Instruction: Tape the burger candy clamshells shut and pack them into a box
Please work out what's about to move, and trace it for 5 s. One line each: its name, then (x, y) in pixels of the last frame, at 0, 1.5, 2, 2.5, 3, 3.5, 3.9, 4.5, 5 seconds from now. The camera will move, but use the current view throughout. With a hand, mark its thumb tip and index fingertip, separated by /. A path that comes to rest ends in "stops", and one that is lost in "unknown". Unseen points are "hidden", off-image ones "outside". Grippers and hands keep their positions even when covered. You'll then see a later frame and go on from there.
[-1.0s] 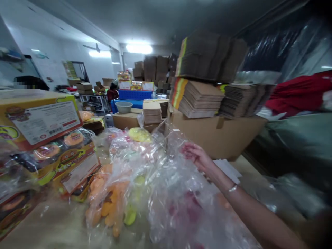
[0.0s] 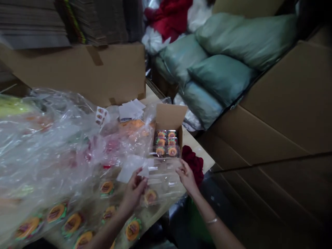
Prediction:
clear plastic divider tray: (162, 177) (164, 138) (166, 139) (165, 139) (164, 142) (164, 149) (163, 150) (166, 149) (167, 151)
left hand: (147, 175)/(143, 166) (170, 145)/(167, 134) (172, 145)/(168, 134) (170, 150)/(168, 135) (169, 155)/(168, 139) (169, 163)/(168, 146) (169, 163)/(166, 145) (171, 165)/(167, 147) (148, 175)/(142, 173)
right hand: (177, 168)/(178, 157) (169, 133)/(170, 129) (178, 151)/(174, 138) (176, 150)/(175, 139) (169, 139)/(172, 132) (169, 147)/(172, 139) (168, 143)/(170, 134) (170, 145)/(171, 137) (152, 201)/(152, 183)

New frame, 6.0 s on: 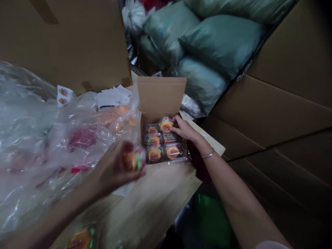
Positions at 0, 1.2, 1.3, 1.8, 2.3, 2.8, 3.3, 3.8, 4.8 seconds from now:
yellow cardboard display box: (164, 140) (164, 140) (164, 140) (161, 165) (159, 163) (159, 165) (161, 167) (161, 172) (160, 180)
burger candy clamshell: (167, 125) (173, 129) (173, 131) (175, 159) (172, 155) (172, 156) (172, 156) (172, 160) (173, 158)
burger candy clamshell: (133, 160) (150, 164) stops
left hand: (143, 170)/(135, 152) (164, 167)/(163, 147) (163, 172)/(161, 150) (161, 220)/(161, 190) (156, 202)/(159, 180) (157, 206)/(159, 182) (156, 206)/(158, 183) (146, 212)/(153, 187) (137, 209)/(146, 193)
right hand: (170, 129)/(171, 123) (175, 130)/(173, 118) (175, 133)/(174, 121) (179, 160)/(174, 148) (175, 155)/(179, 145) (179, 161)/(179, 148) (174, 165)/(178, 145) (173, 173)/(176, 153) (178, 207)/(177, 183)

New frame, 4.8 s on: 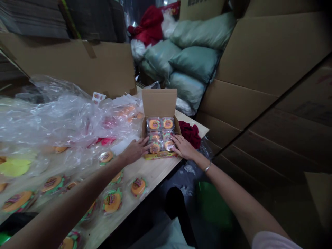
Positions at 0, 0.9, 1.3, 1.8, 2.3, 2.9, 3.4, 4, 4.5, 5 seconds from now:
burger candy clamshell: (137, 186) (137, 186) (137, 186) (137, 186) (137, 186) (148, 198) (169, 128) (169, 132) stops
burger candy clamshell: (106, 157) (106, 157) (106, 157) (106, 157) (106, 157) (106, 157) (106, 157) (106, 157) (106, 157) (122, 150)
left hand: (148, 151)/(153, 145) (147, 153)/(152, 143) (147, 151)/(153, 146) (150, 154)/(154, 146) (161, 154)/(161, 140) (159, 154)/(160, 140) (159, 153)/(160, 140) (159, 154)/(160, 140) (137, 149)/(132, 144) (129, 147)/(121, 141)
right hand: (172, 150)/(171, 136) (173, 149)/(171, 137) (173, 149)/(171, 136) (173, 151)/(171, 137) (170, 155)/(167, 143) (144, 206)/(142, 186) (169, 131)/(170, 125) (170, 132)/(171, 127) (170, 135)/(171, 129) (170, 134)/(169, 126)

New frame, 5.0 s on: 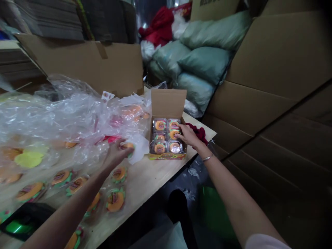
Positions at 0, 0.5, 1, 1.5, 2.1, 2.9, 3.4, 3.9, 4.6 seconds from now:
yellow cardboard display box: (167, 137) (167, 137) (167, 137) (167, 137) (167, 137) (167, 137) (167, 137) (165, 136) (172, 124)
burger candy clamshell: (128, 148) (162, 131) (161, 133) (161, 133) (161, 133) (161, 133) (161, 133) (161, 133) hidden
burger candy clamshell: (119, 174) (119, 174) (119, 174) (118, 179) (163, 146) (162, 146) (161, 146) (159, 145) hidden
burger candy clamshell: (115, 201) (115, 201) (115, 201) (117, 197) (129, 214) (176, 145) (174, 145) (174, 145) hidden
left hand: (134, 146)/(127, 140) (166, 133)/(159, 124) (154, 142)/(146, 127) (128, 172)/(120, 166) (163, 147)/(168, 139) (167, 153)/(167, 136) (166, 153)/(167, 137) unknown
right hand: (176, 135)/(176, 127) (176, 134)/(177, 126) (178, 135)/(179, 125) (108, 208)/(122, 185) (126, 229)/(130, 200) (179, 148)/(183, 143) (172, 151)/(174, 138) (172, 149)/(176, 137) (176, 141)/(178, 130)

